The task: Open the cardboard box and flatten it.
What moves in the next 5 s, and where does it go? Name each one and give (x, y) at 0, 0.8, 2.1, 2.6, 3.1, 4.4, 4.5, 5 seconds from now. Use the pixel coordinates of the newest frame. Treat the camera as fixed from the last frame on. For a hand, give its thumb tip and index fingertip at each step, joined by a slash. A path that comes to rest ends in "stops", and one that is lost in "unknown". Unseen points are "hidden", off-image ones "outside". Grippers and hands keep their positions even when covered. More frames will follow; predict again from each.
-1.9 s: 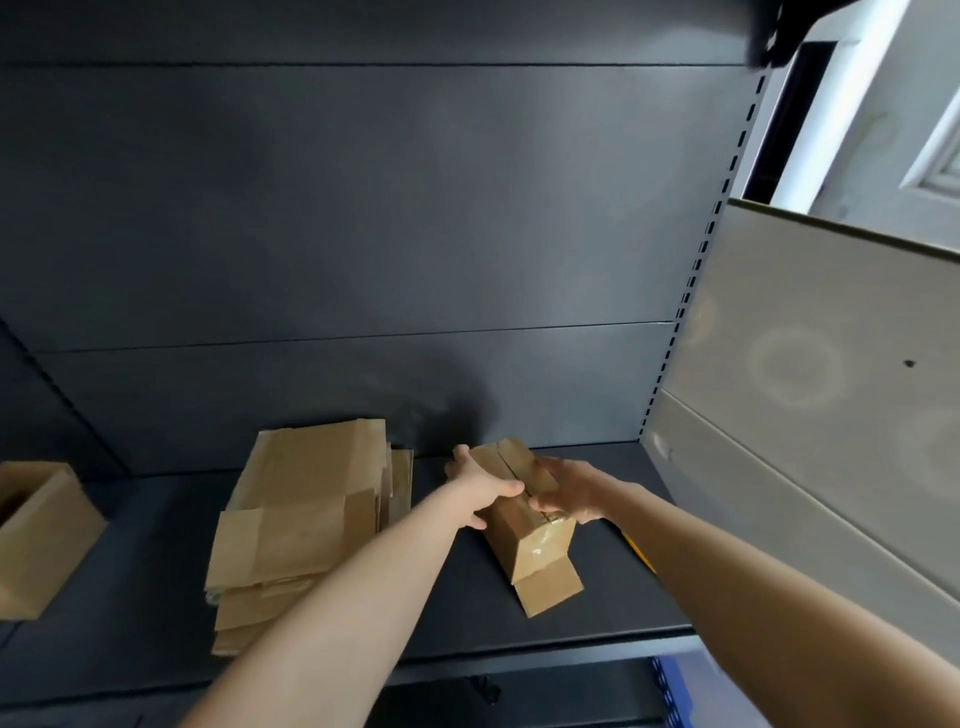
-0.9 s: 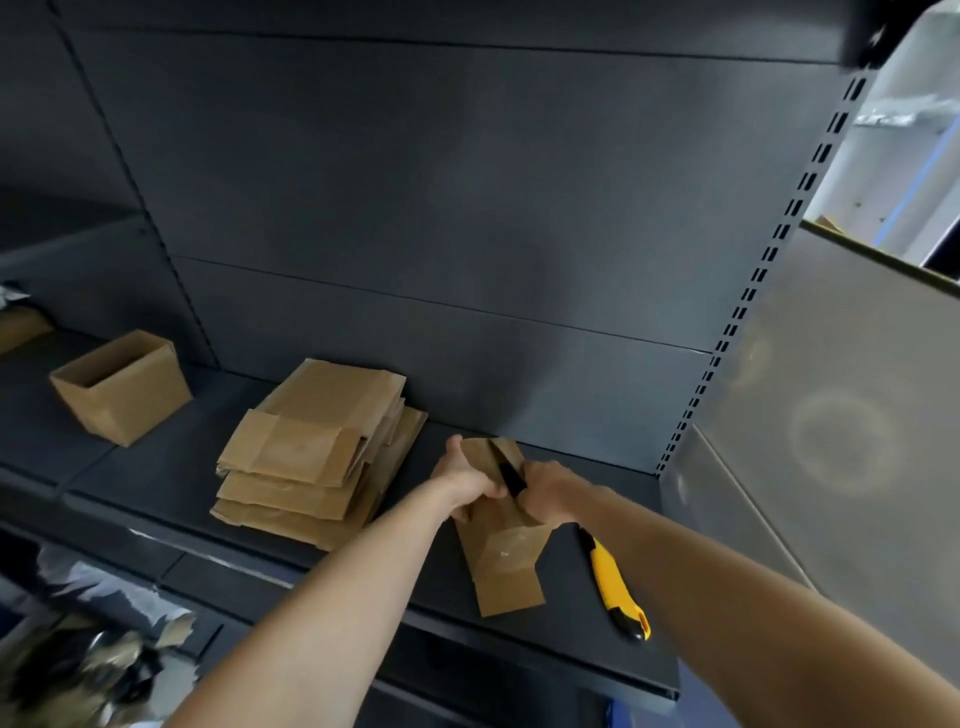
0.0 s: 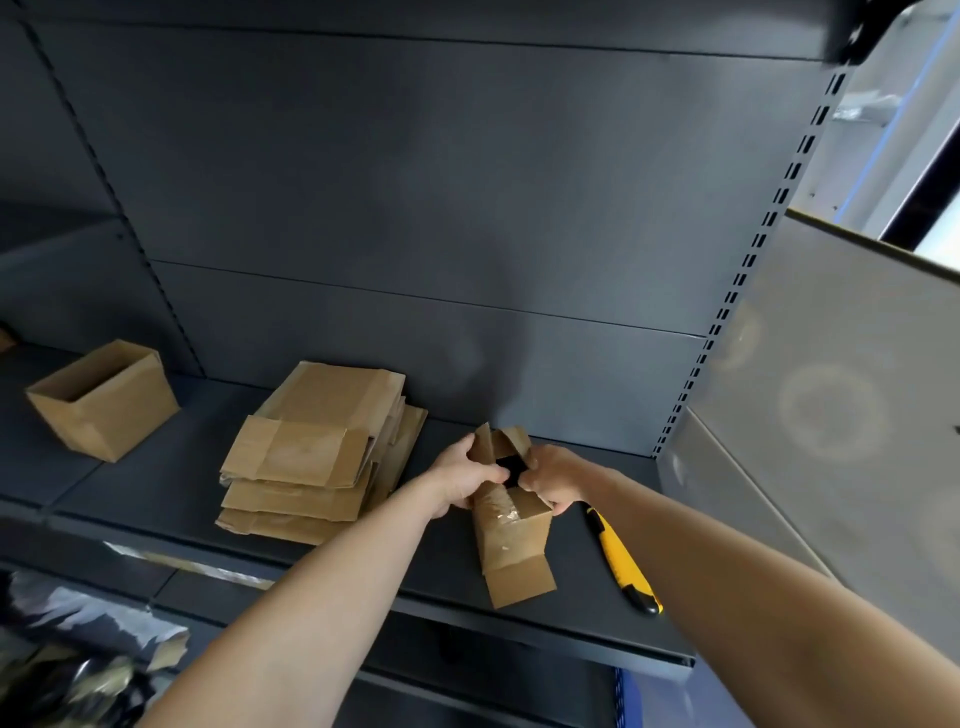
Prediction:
small taped cardboard box: (510, 515) (494, 527) (490, 520) (486, 518) (477, 516) (493, 520) stops
left hand: (506, 477)/(476, 435) (498, 536)/(493, 515) (488, 481)/(470, 507) (456, 462)/(461, 456) (427, 462)/(421, 462) (428, 478)/(445, 475) (426, 488)/(441, 477) (443, 460)/(446, 475)
right hand: (524, 486)/(525, 478) (493, 506)/(511, 468) (518, 509)/(499, 461) (500, 484)/(502, 472) (505, 476)/(493, 453) (526, 492)/(492, 465) (526, 494)/(494, 464) (505, 473)/(491, 468)

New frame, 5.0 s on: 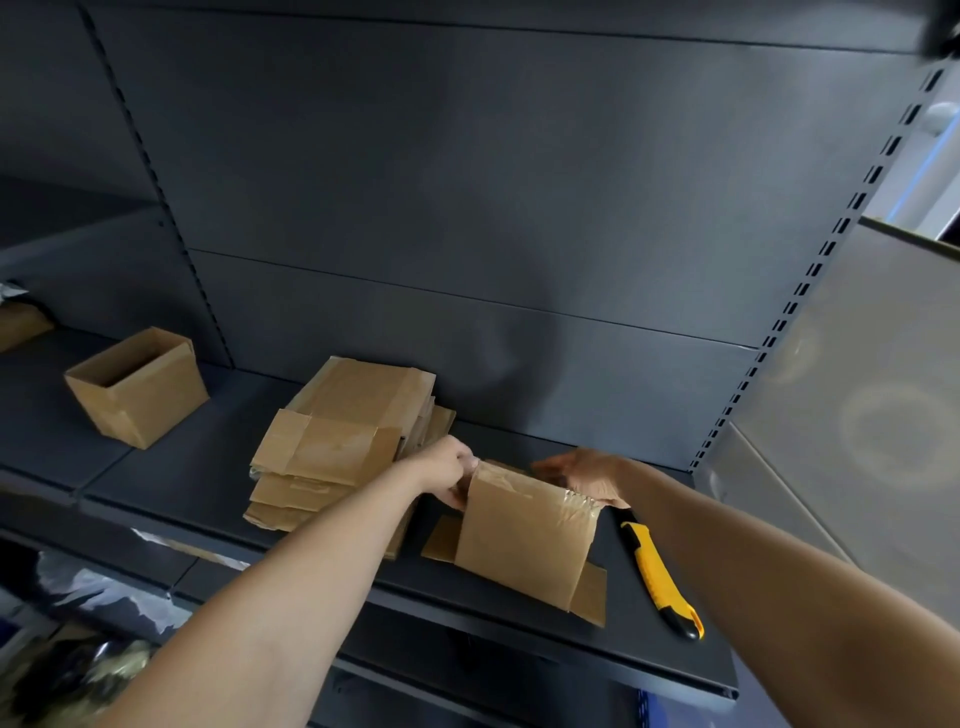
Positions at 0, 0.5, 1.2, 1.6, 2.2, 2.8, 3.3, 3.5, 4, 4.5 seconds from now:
small taped cardboard box: (525, 531) (528, 531) (522, 500) (527, 514) (526, 487) (522, 491) (517, 513) (523, 505) (537, 514) (539, 522)
left hand: (477, 464)/(479, 480) (478, 475)/(481, 486) (484, 414)/(453, 366) (530, 484)/(479, 470) (476, 441)/(456, 442) (456, 427)/(458, 445) (476, 451)/(467, 462) (469, 451)/(462, 458) (513, 441)/(509, 452) (532, 448)/(531, 452)
right hand: (540, 482)/(524, 475) (567, 473)/(530, 470) (580, 454)/(563, 460) (542, 468)/(560, 469) (582, 472)/(565, 466) (571, 508)/(517, 462) (522, 511)/(508, 477) (542, 475)/(550, 457) (532, 483)/(561, 428) (555, 458)/(539, 405)

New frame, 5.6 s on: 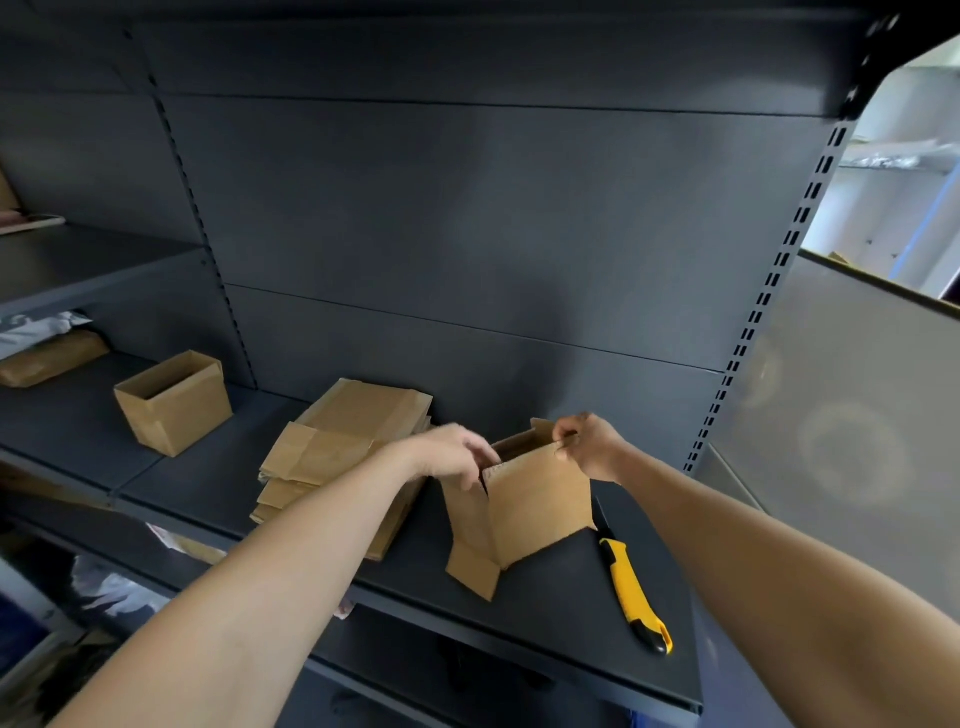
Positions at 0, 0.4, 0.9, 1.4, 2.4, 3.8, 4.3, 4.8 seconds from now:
small taped cardboard box: (518, 500) (503, 495) (505, 488) (527, 477) (490, 426) (488, 522) (464, 447) (359, 422)
left hand: (473, 479)/(500, 466) (462, 460)/(464, 453) (453, 448)/(455, 444) (468, 425)/(430, 449) (470, 414)/(463, 391) (461, 501)/(457, 494) (422, 406)/(402, 406) (335, 426)/(295, 434)
right hand: (565, 451)/(555, 451) (552, 464)/(544, 463) (580, 456)/(537, 454) (567, 416)/(565, 429) (527, 397)/(547, 415) (486, 502)/(506, 488) (540, 423)/(541, 417) (429, 422)/(432, 412)

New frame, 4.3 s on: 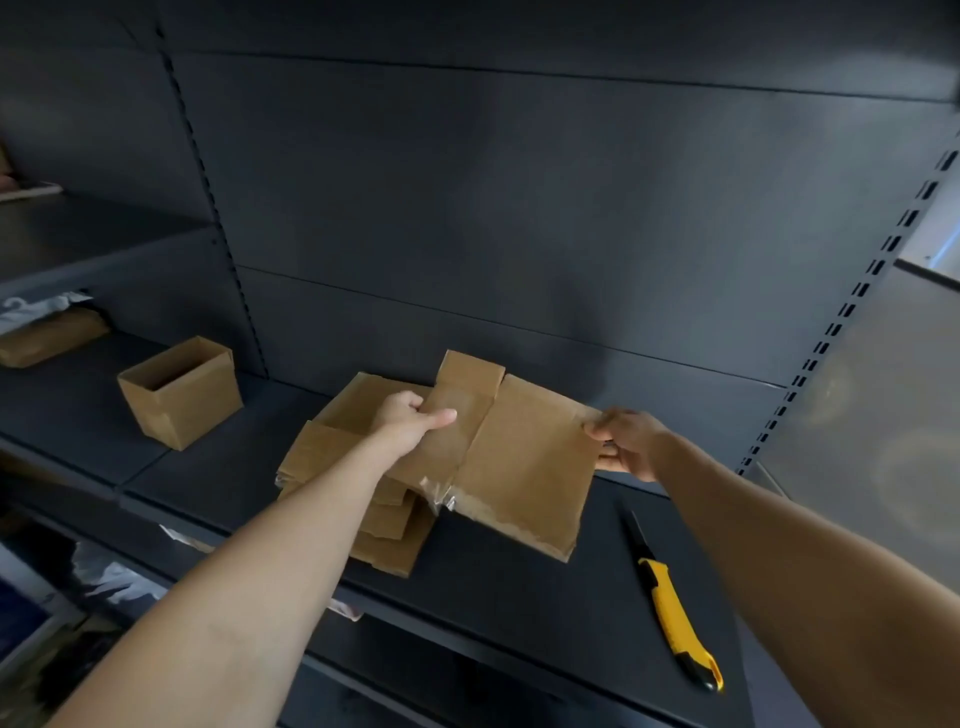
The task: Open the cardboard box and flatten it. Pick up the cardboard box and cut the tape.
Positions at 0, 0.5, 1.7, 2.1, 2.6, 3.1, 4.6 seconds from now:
small taped cardboard box: (498, 456) (384, 426) (369, 432) stops
small open-topped cardboard box: (182, 392) (182, 392) (182, 392) (178, 388) (197, 393) (207, 400) (563, 541)
left hand: (456, 412)/(432, 410) (362, 431)/(315, 435) (274, 392)/(272, 375) (146, 384)/(156, 367) (180, 370)/(183, 373) (145, 376)/(165, 378) (527, 555)/(556, 461)
right hand: (584, 435)/(584, 428) (464, 429)/(465, 418) (362, 375)/(378, 377) (269, 356)/(296, 336) (221, 363)/(252, 335) (225, 376)/(259, 350) (544, 551)/(573, 462)

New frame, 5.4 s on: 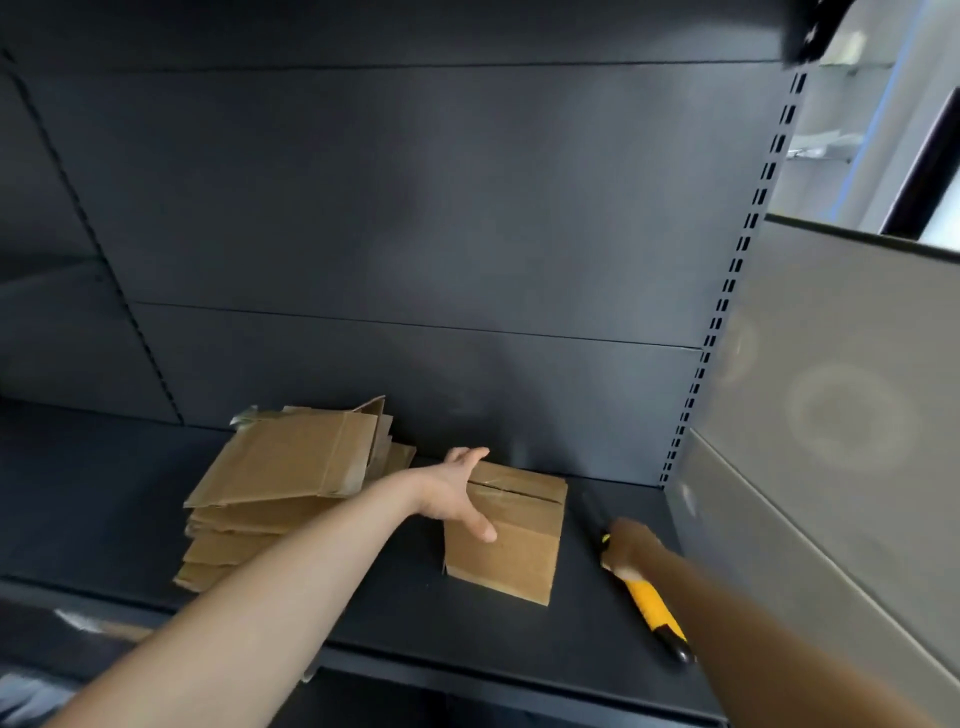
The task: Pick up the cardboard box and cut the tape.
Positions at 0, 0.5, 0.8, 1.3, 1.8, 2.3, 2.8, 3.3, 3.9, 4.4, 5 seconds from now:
small open-topped cardboard box: (506, 530) (515, 536) (510, 535) (509, 534) (498, 529) (478, 530) (476, 531) (477, 531) (477, 533) (487, 541) (495, 538)
yellow and black utility knife: (642, 591) (620, 480) (610, 484) (601, 456) (710, 451) (635, 559) (631, 605) (630, 617) (623, 614) (661, 568) (599, 545)
left hand: (490, 530)/(487, 440) (495, 544)/(495, 455) (493, 542)/(490, 459) (488, 541)/(492, 463) (466, 533)/(484, 457) (506, 515)/(491, 453) (500, 512)/(485, 458) (499, 508)/(487, 455) (500, 507)/(487, 455) (512, 519)/(479, 447) (520, 511)/(451, 465)
right hand: (614, 559)/(618, 544) (553, 482)/(561, 490) (547, 486)/(549, 494) (542, 472)/(543, 471) (633, 482)/(638, 483) (592, 505)/(601, 541) (584, 533)/(585, 567) (582, 540)/(584, 575) (571, 542)/(575, 578) (606, 496)/(610, 528) (559, 484)/(567, 486)

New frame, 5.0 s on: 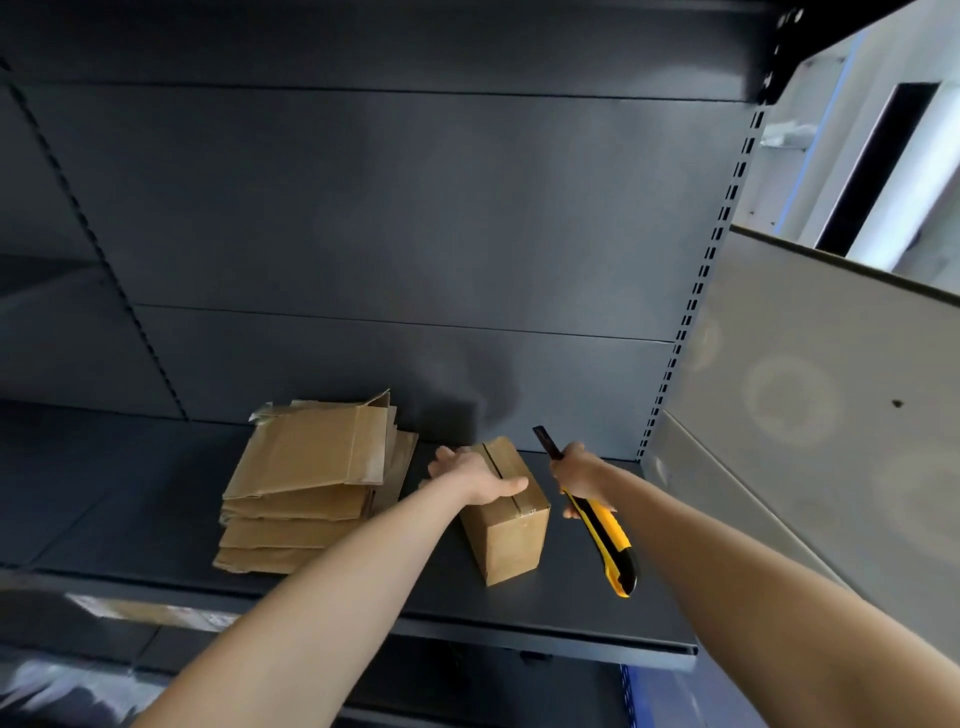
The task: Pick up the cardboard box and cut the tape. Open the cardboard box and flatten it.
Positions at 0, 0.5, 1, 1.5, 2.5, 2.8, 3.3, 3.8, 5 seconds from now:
small open-topped cardboard box: (504, 512) (503, 519) (500, 513) (481, 509) (480, 506) (477, 505) (479, 508) (476, 504) (486, 519)
yellow and black utility knife: (593, 513) (601, 481) (594, 443) (661, 425) (613, 520) (607, 506) (618, 556) (611, 554) hidden
left hand: (524, 488)/(459, 451) (501, 520)/(495, 444) (487, 527)/(489, 450) (457, 520)/(480, 449) (475, 512)/(481, 445) (474, 508)/(482, 444) (458, 496)/(483, 440) (455, 459)/(427, 451) (454, 486)/(443, 474)
right hand: (556, 464)/(561, 465) (554, 449)/(556, 450) (537, 462)/(532, 468) (610, 445)/(593, 453) (568, 485)/(569, 496) (578, 483)/(585, 505) (586, 528)/(578, 519) (491, 442)/(506, 437) (473, 484)/(496, 492)

